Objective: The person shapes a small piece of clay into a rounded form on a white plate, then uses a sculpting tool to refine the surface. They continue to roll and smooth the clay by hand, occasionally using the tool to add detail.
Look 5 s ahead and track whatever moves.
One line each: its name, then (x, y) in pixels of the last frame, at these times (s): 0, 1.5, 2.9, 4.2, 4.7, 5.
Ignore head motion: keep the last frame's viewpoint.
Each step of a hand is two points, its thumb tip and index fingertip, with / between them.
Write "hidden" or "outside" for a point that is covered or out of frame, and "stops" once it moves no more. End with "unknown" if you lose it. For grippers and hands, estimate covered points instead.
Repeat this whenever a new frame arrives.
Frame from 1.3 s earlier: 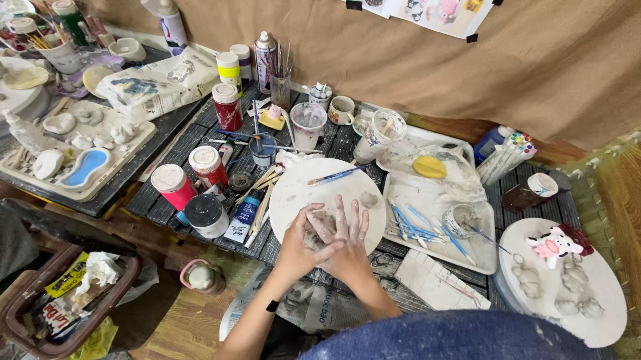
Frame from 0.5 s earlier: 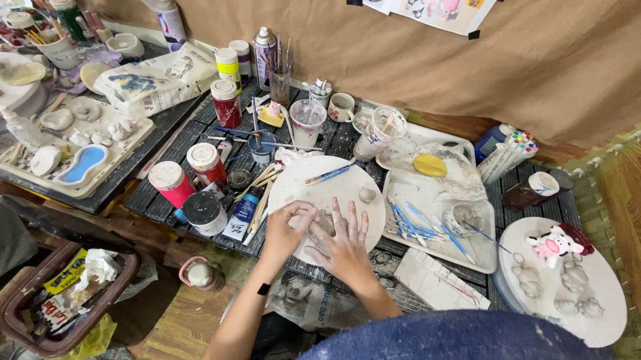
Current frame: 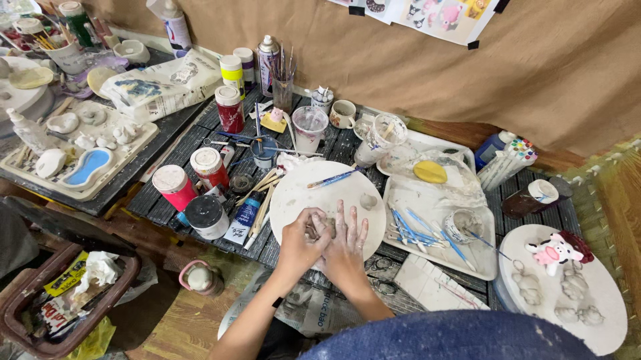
large gray clay lump: (319, 230) (325, 235) (329, 236) (333, 236) (331, 227) (331, 227)
left hand: (329, 229)/(322, 215) (290, 200)/(290, 220) (295, 202)/(302, 215) (297, 207)/(307, 214) (298, 209)/(310, 216) (300, 213)/(313, 219)
right hand: (312, 252)/(317, 214) (325, 246)/(334, 229) (339, 235)/(336, 220) (342, 228)/(344, 227) (321, 247)/(326, 236) (327, 239)/(330, 236)

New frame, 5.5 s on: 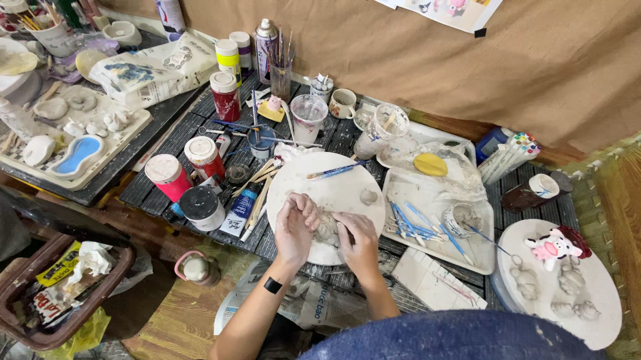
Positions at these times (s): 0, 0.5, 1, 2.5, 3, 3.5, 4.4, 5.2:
large gray clay lump: (327, 229) (325, 221) (326, 229) (342, 232) (326, 226) (321, 228) (329, 224) (342, 230)
left hand: (287, 199)/(298, 210) (299, 208)/(309, 213) (297, 205)/(304, 214) (350, 230)/(344, 223) (293, 223)/(297, 202) (308, 226)/(304, 210) (354, 239)/(334, 202) (336, 232)/(328, 216)
right hand: (339, 224)/(335, 214) (321, 229)/(325, 224) (335, 225)/(334, 212) (367, 227)/(360, 217) (317, 239)/(321, 222) (319, 223)/(321, 216) (313, 239)/(320, 209) (373, 219)/(360, 223)

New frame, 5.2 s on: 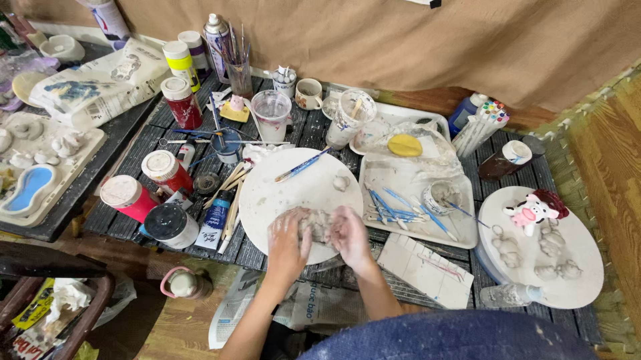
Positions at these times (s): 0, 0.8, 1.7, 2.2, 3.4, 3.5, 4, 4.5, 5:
large gray clay lump: (317, 225) (270, 201) stops
small rounded clay figure: (340, 183) (340, 183) (317, 184) (313, 186) (310, 190) stops
left hand: (310, 228)/(301, 212) (314, 255)/(313, 249) (314, 240)/(309, 226) (313, 238)/(308, 226) (313, 237)/(306, 220) (313, 236)/(305, 220) (313, 236)/(305, 218) (311, 239)/(308, 220) (312, 239)/(312, 227)
right hand: (347, 209)/(334, 215) (351, 227)/(351, 215) (335, 227)/(332, 219) (332, 229)/(329, 222) stops

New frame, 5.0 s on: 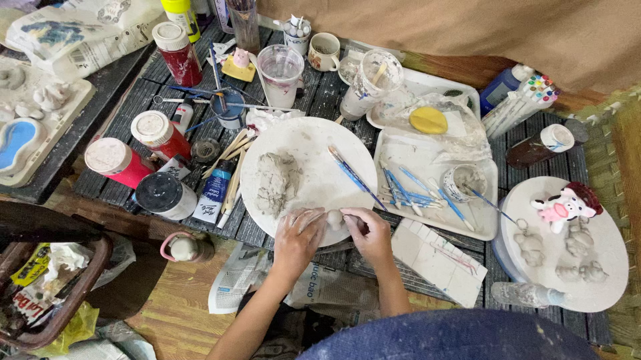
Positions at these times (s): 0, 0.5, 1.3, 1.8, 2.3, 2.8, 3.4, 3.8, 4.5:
left hand: (323, 226)/(324, 214) (323, 227)/(324, 213) (335, 230)/(328, 203) (334, 232)/(327, 205) (334, 233)/(329, 207) (328, 232)/(327, 209) (334, 234)/(325, 207) (333, 232)/(328, 218) (329, 227)/(327, 219)
right hand: (346, 219)/(344, 209) (345, 219)/(343, 211) (344, 223)/(343, 210) (336, 227)/(341, 205) (329, 229)/(338, 203) (325, 226)/(333, 207) (329, 227)/(333, 210) (339, 228)/(349, 211) (336, 230)/(350, 219)

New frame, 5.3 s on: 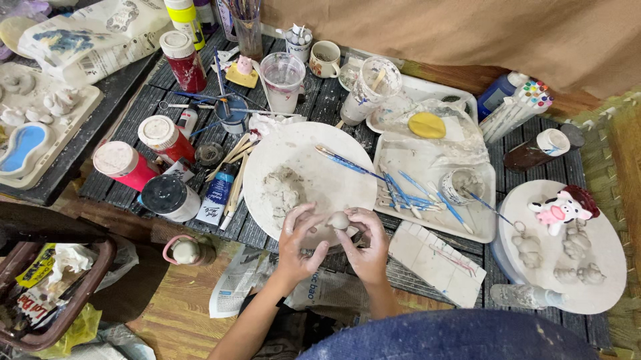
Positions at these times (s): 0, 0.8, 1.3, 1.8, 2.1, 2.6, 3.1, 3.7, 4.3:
small rounded clay figure: (340, 221) (333, 221) (328, 222) (335, 222) (334, 225) (314, 223) (319, 214) (333, 216) (324, 218)
thin blue paintbrush: (490, 207) (490, 207) (490, 207) (490, 207) (490, 207) (490, 207) (490, 207) (490, 207) (508, 202)
clay-speckled dark blue paintbrush: (354, 164) (354, 164) (354, 164) (354, 164) (354, 164) (354, 164) (361, 176) (357, 167) (357, 167)
left hand: (327, 241)/(323, 215) (332, 239)/(330, 210) (331, 239)/(326, 211) (327, 235)/(320, 211) (325, 232)/(325, 216) (327, 235)/(317, 207) (330, 230)/(321, 200) (343, 235)/(334, 205) (334, 236)/(328, 205)
right hand: (337, 231)/(352, 216) (330, 230)/(343, 215) (328, 235)/(340, 215) (342, 226)/(338, 212) (339, 228)/(339, 213) (377, 192)/(385, 180) (379, 193)/(384, 189) (459, 219)/(466, 217) (521, 202)/(509, 200)

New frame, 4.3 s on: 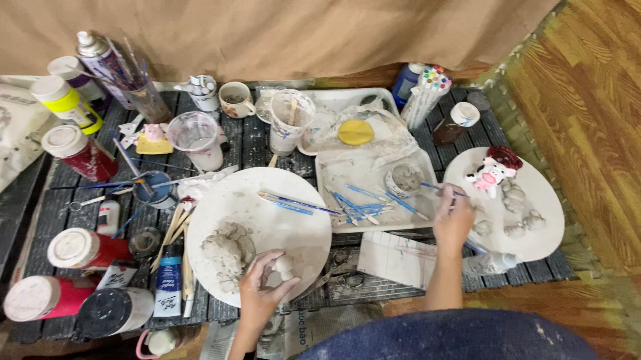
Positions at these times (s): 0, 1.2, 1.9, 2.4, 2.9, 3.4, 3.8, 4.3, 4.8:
thin blue paintbrush: (444, 189) (348, 217) (347, 251) (339, 253) (349, 244) (337, 262) (337, 268) (335, 281) (342, 257)
right hand: (453, 188)/(444, 188) (373, 207)/(362, 216) (366, 244)/(356, 245) (351, 242)/(345, 244) (362, 236)/(354, 239) (352, 251)/(344, 249) (349, 264)/(344, 263) (343, 283)/(342, 276) (359, 251)/(348, 249)

